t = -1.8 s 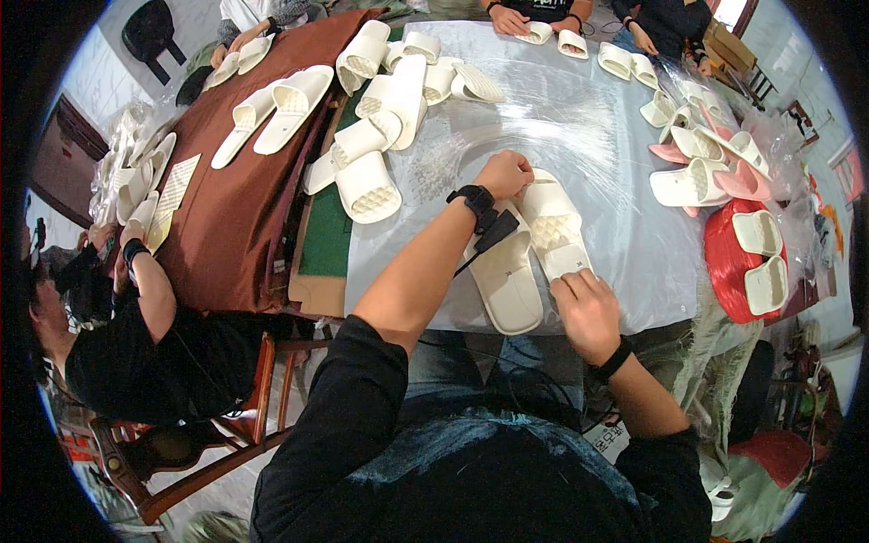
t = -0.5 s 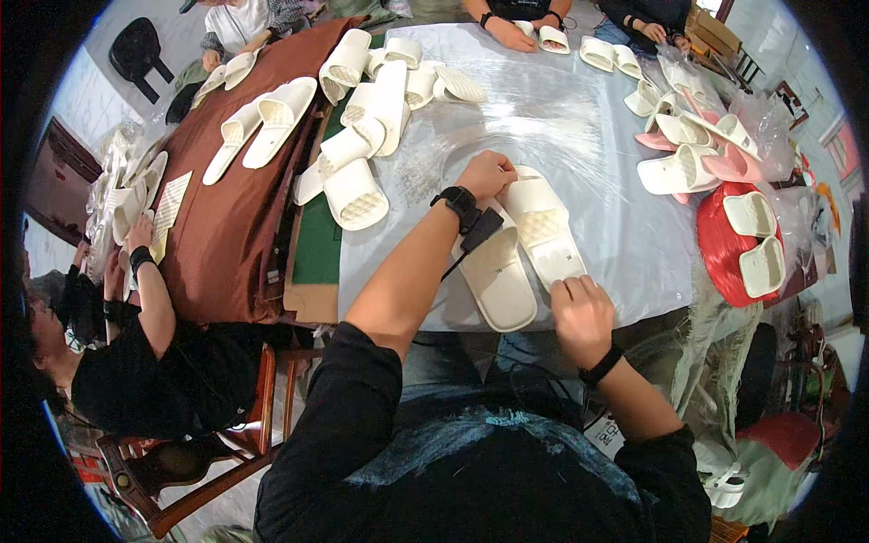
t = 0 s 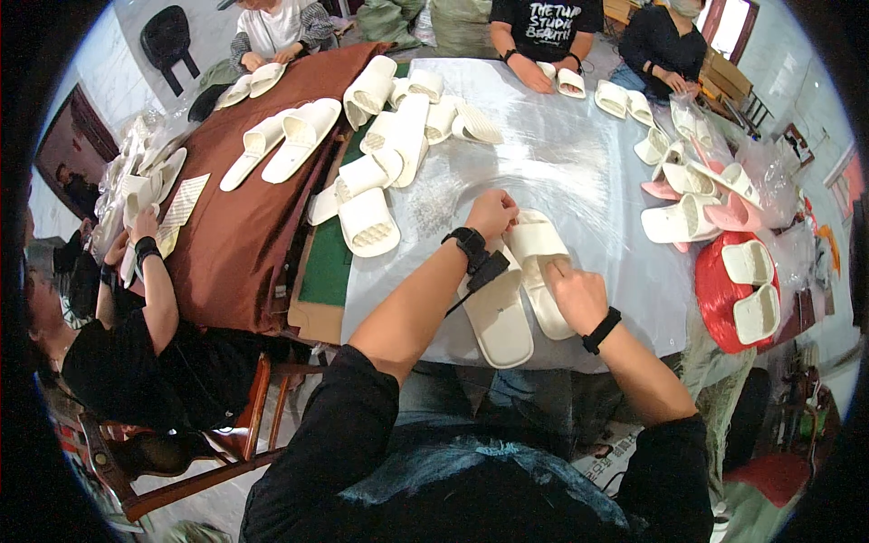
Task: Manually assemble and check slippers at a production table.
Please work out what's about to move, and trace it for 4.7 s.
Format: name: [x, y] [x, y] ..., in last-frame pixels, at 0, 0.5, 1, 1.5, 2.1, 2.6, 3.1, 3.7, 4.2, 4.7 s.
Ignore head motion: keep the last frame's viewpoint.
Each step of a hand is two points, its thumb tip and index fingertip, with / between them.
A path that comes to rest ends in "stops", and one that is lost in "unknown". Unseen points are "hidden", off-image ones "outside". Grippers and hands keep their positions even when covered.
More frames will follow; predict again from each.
white slide slipper: [543, 265] [522, 261] stops
left hand: [517, 212]/[515, 211] [499, 193]/[501, 199] [491, 186]/[497, 191] [498, 198]/[504, 197] [495, 197]/[500, 197] [496, 205]/[505, 204] [497, 200]/[497, 201] [500, 202]/[502, 202] stops
right hand: [559, 280]/[555, 270] [535, 211]/[532, 197] [513, 197]/[514, 202] [515, 201]/[517, 205] [506, 202]/[509, 207] [505, 206]/[508, 213] [506, 200]/[508, 205] [509, 205]/[510, 209] [505, 201]/[504, 203] [510, 205]/[512, 209]

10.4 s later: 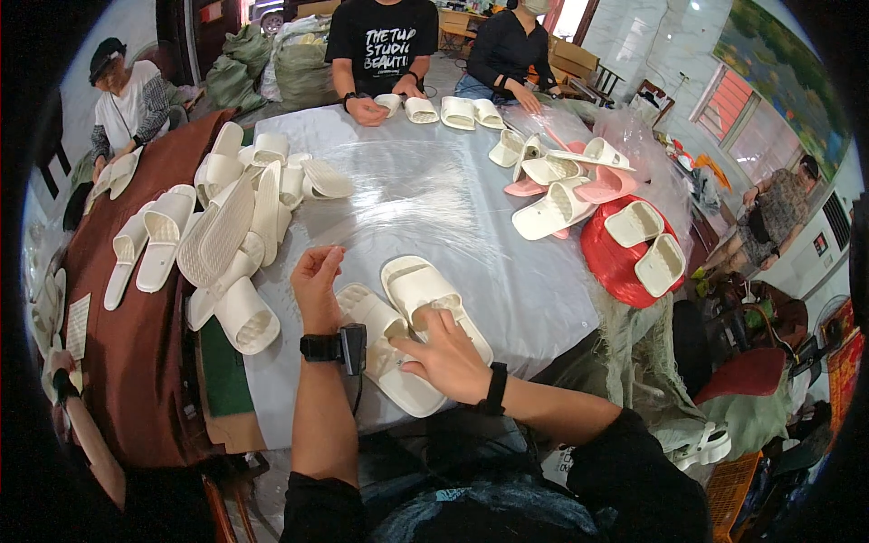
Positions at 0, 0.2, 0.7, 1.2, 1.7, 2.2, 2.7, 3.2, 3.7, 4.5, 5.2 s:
white slide slipper: [387, 350] [392, 350] [389, 343] [436, 297] [561, 124] [595, 147] [597, 166] [568, 186] stops
white slide slipper: [432, 305] [425, 299] [429, 296] [492, 247] [600, 123] [621, 142] [627, 150] [602, 157] stops
white slide slipper: [221, 232] [221, 232] [221, 232] [221, 232] [221, 232] [221, 232] [221, 232] [221, 232] [221, 232] [205, 211] [487, 232]
white slide slipper: [193, 242] [193, 242] [193, 242] [193, 242] [193, 242] hidden hidden hidden hidden [220, 255] [363, 277]
left hand: [335, 252]/[335, 252] [339, 254]/[337, 253] [339, 255]/[336, 253] [349, 256]/[346, 255] [332, 254]/[332, 256] [360, 252]/[361, 255] [373, 253]/[372, 257] [360, 244]/[360, 249] [207, 251]/[166, 236] [206, 272]/[189, 265] [344, 294]/[339, 266]
right hand: [410, 370]/[401, 340] [397, 364]/[391, 334] [406, 355]/[410, 328] [467, 313]/[475, 290] [573, 123]/[588, 114] [431, 98]/[435, 82] [563, 149]/[567, 135] [528, 171]/[527, 158] [457, 233]/[448, 211] [368, 244]/[368, 203] [547, 219]/[550, 196]

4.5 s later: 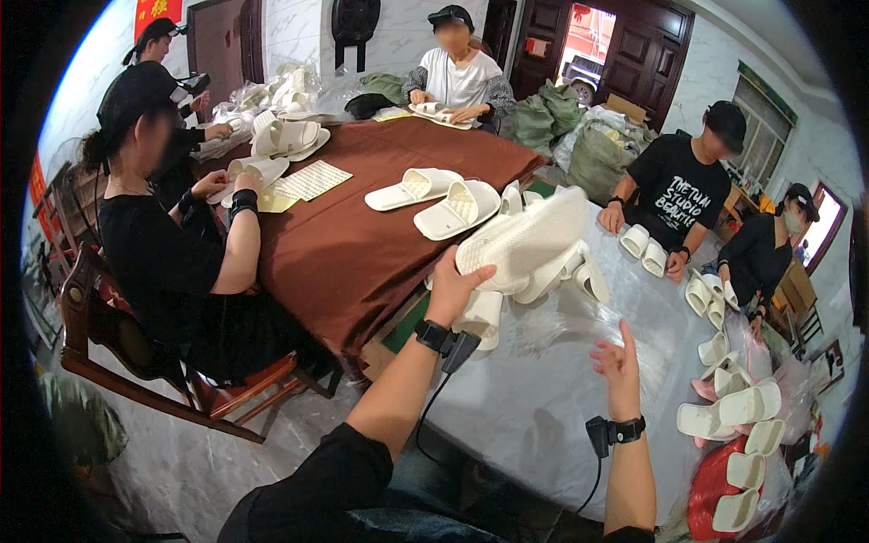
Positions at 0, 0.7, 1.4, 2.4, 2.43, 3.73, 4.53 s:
white slide slipper: [527, 235] [670, 404] [662, 452] [543, 431] [542, 431] [539, 417] [536, 422]
white slide slipper: [513, 271] [586, 370] [606, 405] [584, 430] stops
left hand: [492, 270]/[479, 252] [568, 370]/[575, 350] [578, 377]/[585, 378] [532, 413]/[538, 397] [531, 412]/[537, 395] [548, 380]/[557, 357] [556, 336]/[568, 329]
right hand: [605, 353]/[622, 325] [707, 423]/[720, 408] [720, 436]/[719, 395] [556, 447]/[575, 396] [554, 445]/[571, 395] [614, 434]/[625, 430] [586, 340]/[589, 335]

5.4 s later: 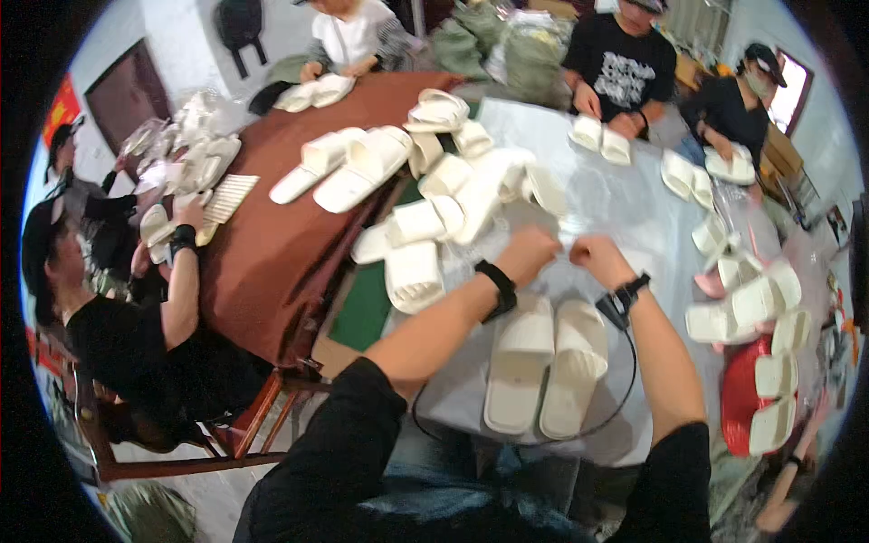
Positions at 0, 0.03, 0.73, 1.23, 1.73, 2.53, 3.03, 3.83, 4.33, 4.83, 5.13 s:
thin clear plastic tie: [566, 251] [565, 254] [577, 241] [594, 223] [607, 259] [626, 322] [561, 359] [547, 332] [550, 332] [545, 340] [548, 345]
left hand: [548, 256]/[551, 252] [551, 260]/[553, 258] [550, 256]/[549, 251] [563, 245]/[563, 241] [553, 247]/[559, 236] [551, 297]/[548, 291] [544, 317]/[538, 316] [543, 314]/[538, 307] [545, 318]/[538, 311] [535, 308]/[530, 302] [537, 310]/[533, 306]
right hand: [577, 260]/[575, 258] [577, 263]/[575, 262] [590, 227]/[589, 230] [599, 228]/[602, 230] unknown

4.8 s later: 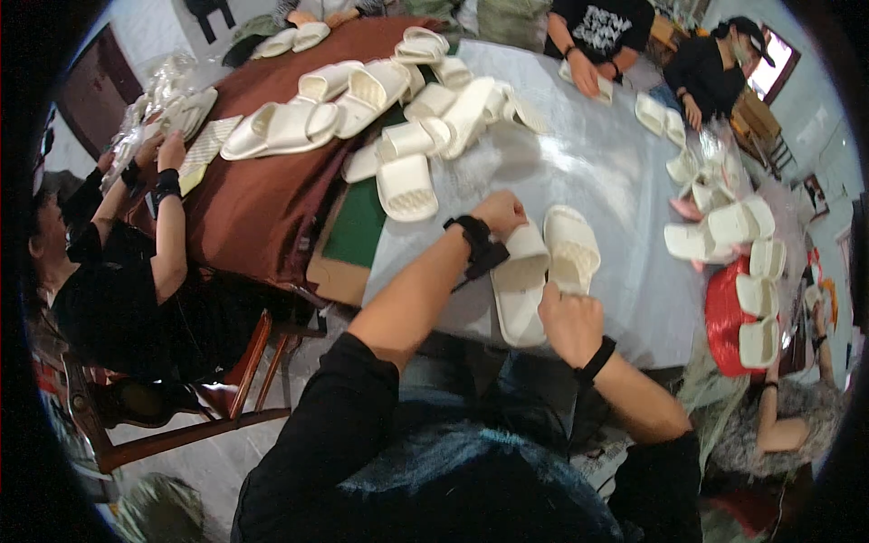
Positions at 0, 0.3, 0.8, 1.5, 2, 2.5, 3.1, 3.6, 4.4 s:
left hand: [525, 225]/[519, 221] [528, 226]/[522, 223] [525, 228]/[518, 225] [529, 230]/[512, 221] [529, 227]/[515, 208] [513, 220]/[512, 208] [510, 219]/[506, 210] [526, 227]/[512, 207] [522, 209]/[514, 205]
right hand: [554, 303]/[557, 306] [561, 305]/[563, 309] [553, 312]/[558, 316] [538, 277]/[539, 278] [535, 277]/[537, 278] [530, 274]/[532, 277] [525, 279]/[529, 279] [526, 281]/[530, 282] [547, 283]/[546, 281]

